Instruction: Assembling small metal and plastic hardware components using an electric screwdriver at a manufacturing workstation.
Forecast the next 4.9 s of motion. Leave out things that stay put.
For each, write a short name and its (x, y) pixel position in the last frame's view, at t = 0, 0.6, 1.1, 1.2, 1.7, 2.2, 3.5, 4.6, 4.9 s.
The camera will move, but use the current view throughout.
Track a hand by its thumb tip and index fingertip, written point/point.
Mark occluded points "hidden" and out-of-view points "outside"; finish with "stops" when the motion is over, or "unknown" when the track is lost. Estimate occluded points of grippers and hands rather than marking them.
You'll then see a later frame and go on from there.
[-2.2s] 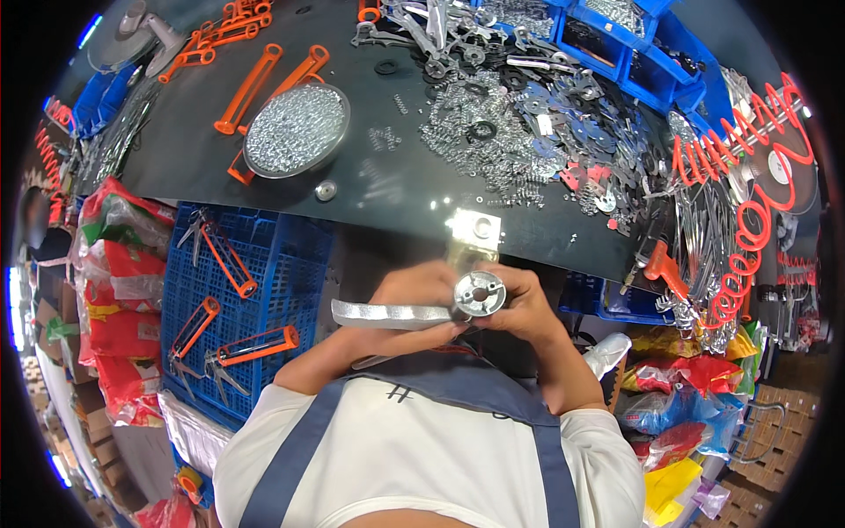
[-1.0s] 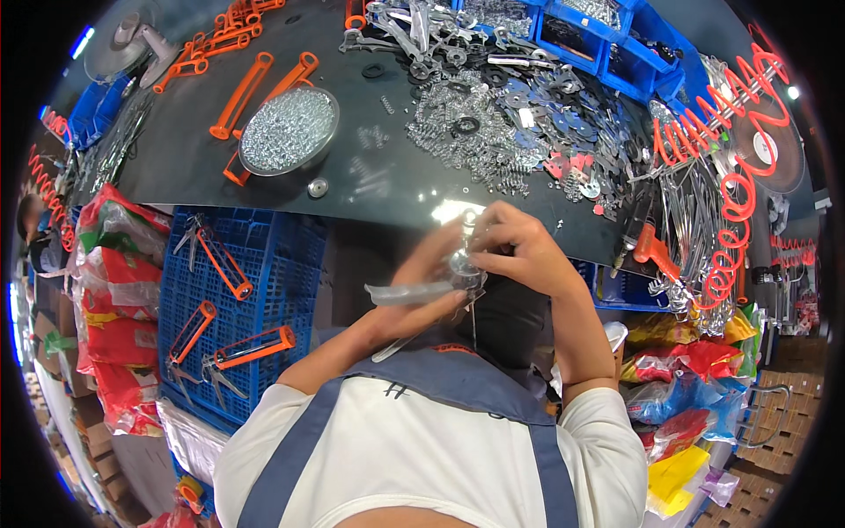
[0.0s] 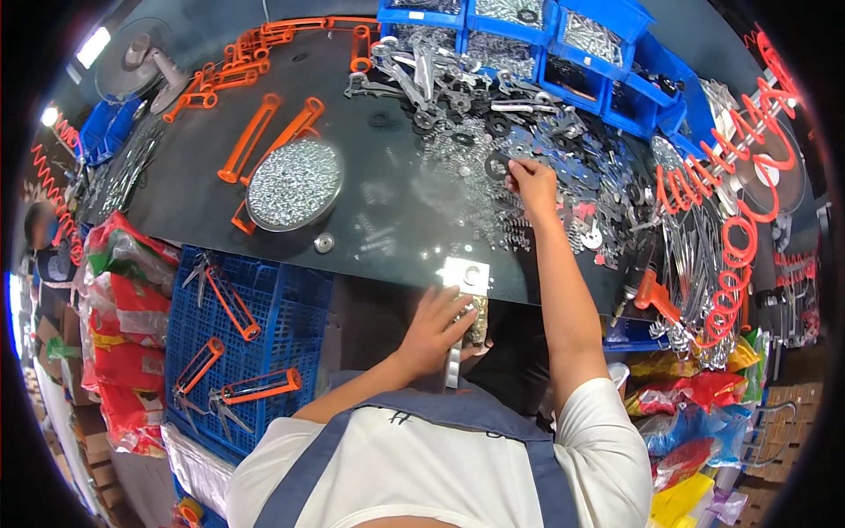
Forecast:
silver caulking gun handle assembly: (457, 348) (460, 339) (459, 338) (458, 338) (461, 332) (461, 335) (452, 349) stops
orange caulking gun frame: (251, 137) (251, 137) (251, 137) (251, 137) (251, 137) (251, 137) (251, 135) (478, 245) (472, 255)
round metal disc with holes: hidden hidden hidden hidden hidden hidden (583, 258) (513, 315) (476, 312)
left hand: (473, 348)/(476, 312) (457, 323)/(455, 304) (461, 322)/(457, 309) (461, 322)/(455, 307) (463, 322)/(457, 303) (465, 327)/(457, 306) (256, 164)/(253, 165) (464, 335)/(467, 292) (459, 331)/(459, 294)
right hand: (506, 165)/(506, 168) (481, 310)/(480, 315) (480, 317)/(481, 329) (480, 318)/(481, 331) (481, 318)/(474, 335) (477, 312)/(486, 322) (584, 255)/(581, 254) (519, 313)/(513, 318) (476, 308)/(473, 318)

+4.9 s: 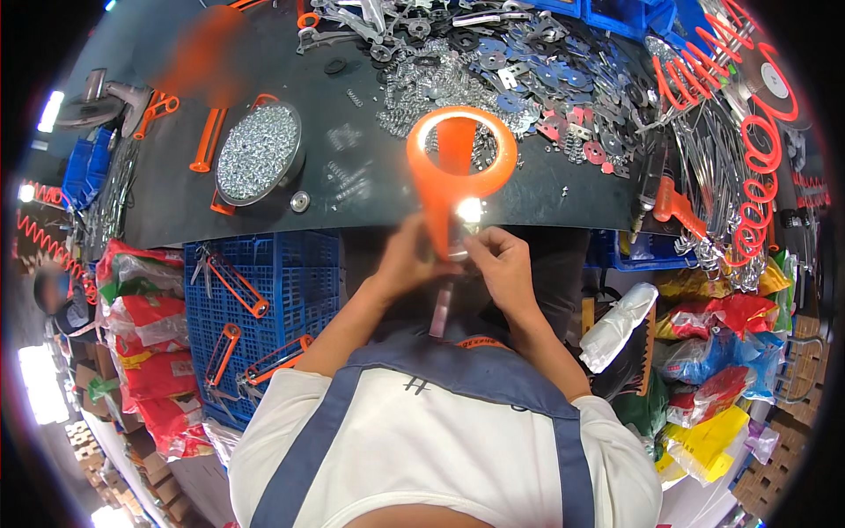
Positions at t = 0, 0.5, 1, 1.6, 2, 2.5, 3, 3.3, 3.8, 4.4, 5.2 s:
orange caulking gun frame: (449, 182) (454, 194) (449, 187) (418, 169) (418, 169) (418, 169) (418, 169) (418, 169) (434, 157) (460, 204) (459, 177)
orange pistol-grip power screwdriver: (671, 203) (671, 203) (671, 203) (658, 194) (681, 184) (631, 275) (553, 284) (549, 304) (558, 253) (477, 206) (481, 221)
left hand: (459, 268)/(453, 227) (460, 271)/(455, 250) (459, 272)/(453, 250) (267, 166)/(255, 150) (260, 133)/(258, 131) (283, 173)/(291, 163) (404, 256)/(413, 261) (416, 255)/(426, 270) (455, 275)/(460, 263) (460, 267)/(466, 256) (462, 267)/(465, 256)
right hand: (471, 240)/(471, 252) (471, 250)/(482, 241) (462, 237)/(472, 241) (666, 204)/(667, 189) (683, 195)/(690, 183) (628, 301)/(614, 253) (530, 331)/(513, 288) (521, 339)/(511, 304) (547, 296)/(536, 256) (499, 247)/(491, 241) (488, 243)/(471, 229)

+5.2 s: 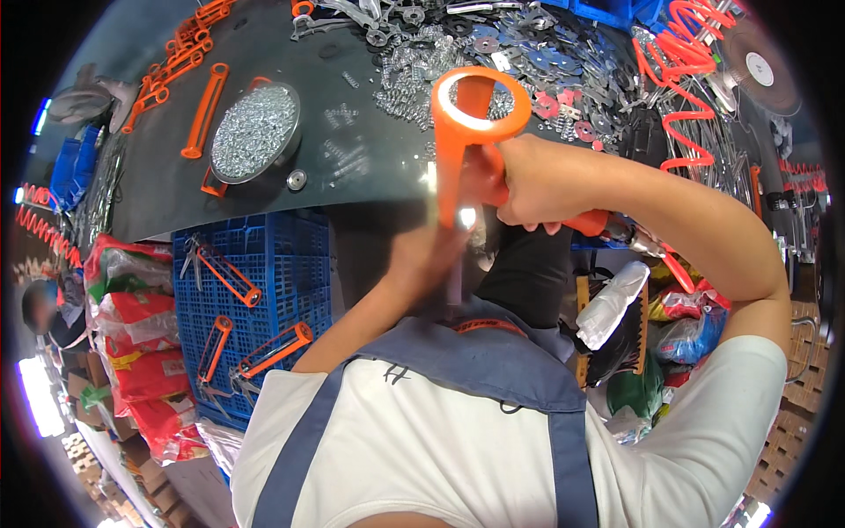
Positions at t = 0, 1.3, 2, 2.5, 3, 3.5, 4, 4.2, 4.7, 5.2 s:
silver caulking gun handle assembly: (458, 271) (444, 281) (444, 281) (454, 270) (455, 271) (450, 265) (438, 262) (460, 260) (423, 282) (395, 251)
orange caulking gun frame: (462, 148) (465, 151) (465, 151) (490, 149) (490, 145) (467, 147) (442, 152) (432, 155) (363, 191) (226, 221)
orange pistol-grip power screwdriver: (491, 178) (518, 257) (529, 282) (533, 234) (465, 201) (670, 165) (666, 179) stops
left hand: (462, 242)/(464, 231) (398, 243)/(408, 257) (420, 255)/(425, 267) (466, 247)/(448, 210) (477, 234)/(458, 201) (228, 114)/(243, 97) (466, 225)/(473, 160) (471, 212)/(467, 176) (431, 221)/(427, 198) (213, 261)/(282, 177)
right hand: (497, 202)/(477, 192) (521, 303)/(508, 265) (529, 315)/(515, 282) (546, 275)/(536, 234) (529, 246)/(508, 214) (675, 181)/(674, 164) (616, 186)/(625, 162) (468, 248)/(457, 237) (451, 260)/(462, 246) (474, 209)/(462, 209)

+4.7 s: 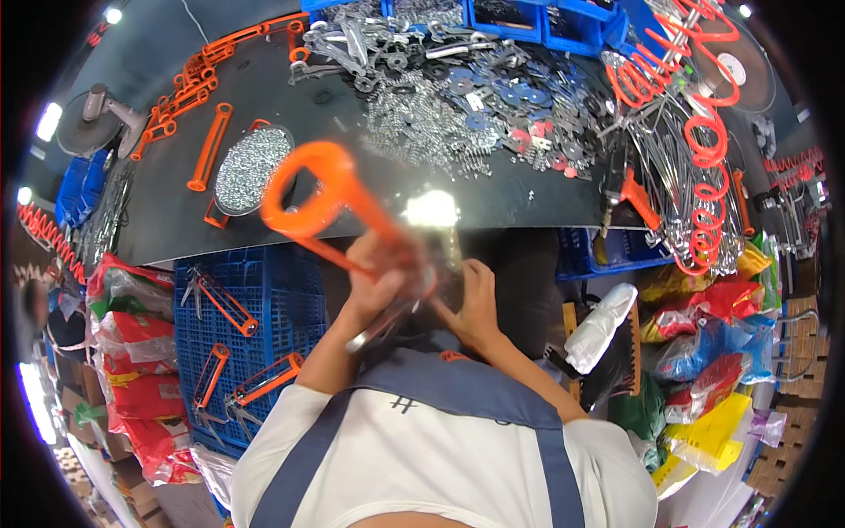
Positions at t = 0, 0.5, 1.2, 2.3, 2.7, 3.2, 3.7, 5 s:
silver caulking gun handle assembly: (403, 306) (370, 274) (383, 319) (411, 296) (408, 291) (405, 294) (409, 290) (370, 246)
orange caulking gun frame: (346, 222) (222, 241) (353, 210) (409, 215) (419, 195) (424, 187) (428, 172) (256, 194)
black straight pneumatic driver: (614, 169) (614, 169) (614, 169) (610, 151) (572, 115) (541, 119) outside (596, 147)
left hand: (406, 247)/(404, 228) (212, 276)/(274, 206) (384, 278)/(404, 240) (444, 252)/(431, 209) (447, 244)/(439, 210) (453, 237)/(445, 225) (453, 233)/(447, 216) (253, 206)/(308, 173)
right hand: (434, 289)/(444, 277) (450, 238)/(439, 239) (448, 186)/(444, 171) (597, 160)/(615, 156) (556, 103)/(565, 94) (527, 113)/(531, 104) outside (449, 236)/(454, 173)

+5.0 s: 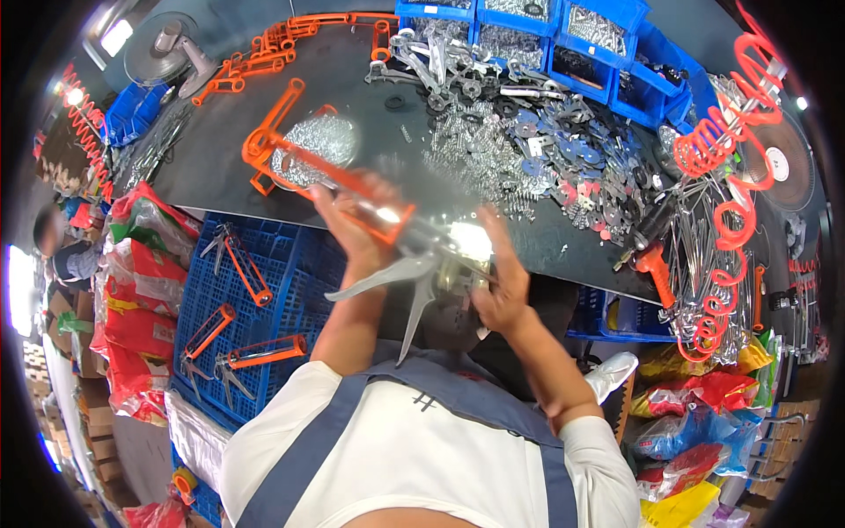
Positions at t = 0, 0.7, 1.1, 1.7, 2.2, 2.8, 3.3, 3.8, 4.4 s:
silver caulking gun handle assembly: (425, 257) (222, 369) (201, 382) (195, 376) (191, 377) hidden hidden hidden hidden
orange caulking gun frame: (327, 182) (270, 354) (229, 385) (253, 364) (265, 369) (265, 369) hidden hidden hidden
orange caulking gun frame: (279, 110) (279, 110) (279, 110) (279, 110) (279, 110) (271, 116) (275, 124) (282, 130) (282, 130)
orange caulking gun frame: hidden hidden hidden hidden hidden (253, 67) (253, 67) (253, 67) (259, 84)
left hand: (311, 191)/(368, 176) (222, 352)/(220, 335) (292, 347)/(288, 325) (299, 364)/(294, 360) (252, 225)/(249, 223) (260, 158)/(259, 156) (287, 122)/(279, 125) (253, 101)/(247, 90) (249, 80)/(242, 80)
right hand: (483, 268)/(501, 213) (523, 289)/(516, 283) (562, 323)/(557, 319) (546, 330)/(541, 328) (505, 292)/(501, 285) (455, 292)/(448, 282) (466, 309)/(455, 300) (415, 177)/(415, 169) (419, 151)/(417, 143)

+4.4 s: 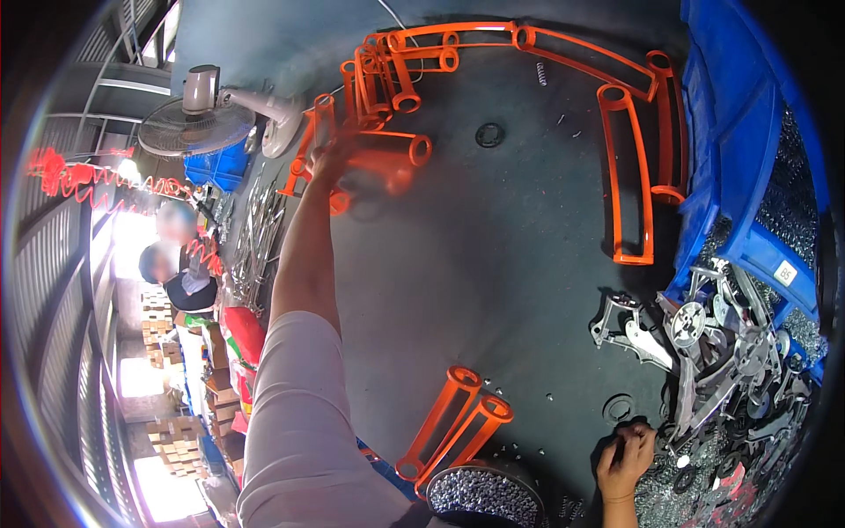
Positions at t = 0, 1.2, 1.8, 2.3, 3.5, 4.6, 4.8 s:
orange caulking gun frame: (323, 189) (349, 385) stops
orange caulking gun frame: (372, 165) (453, 332) (453, 332) (453, 332) hidden hidden hidden
orange caulking gun frame: (389, 145) (402, 268) (531, 341) stops
orange caulking gun frame: (302, 152) (302, 152) (319, 190) (332, 279) stops
orange caulking gun frame: (456, 34) (456, 34) (456, 34) (447, 52) (456, 322) (488, 295) (488, 295)
orange caulking gun frame: (667, 125) (667, 125) (667, 125) (667, 125) (667, 125) (620, 113) (618, 124)
left hand: (353, 146)/(342, 136) (362, 199)/(368, 186) (316, 225)/(318, 230) (460, 36)/(438, 29) (414, 408)/(448, 384) (647, 182)/(657, 161) (635, 186)/(637, 164)
right hand: (619, 439)/(623, 429) (599, 447)/(604, 438) (598, 453)/(603, 442) (591, 451)/(597, 441) unknown

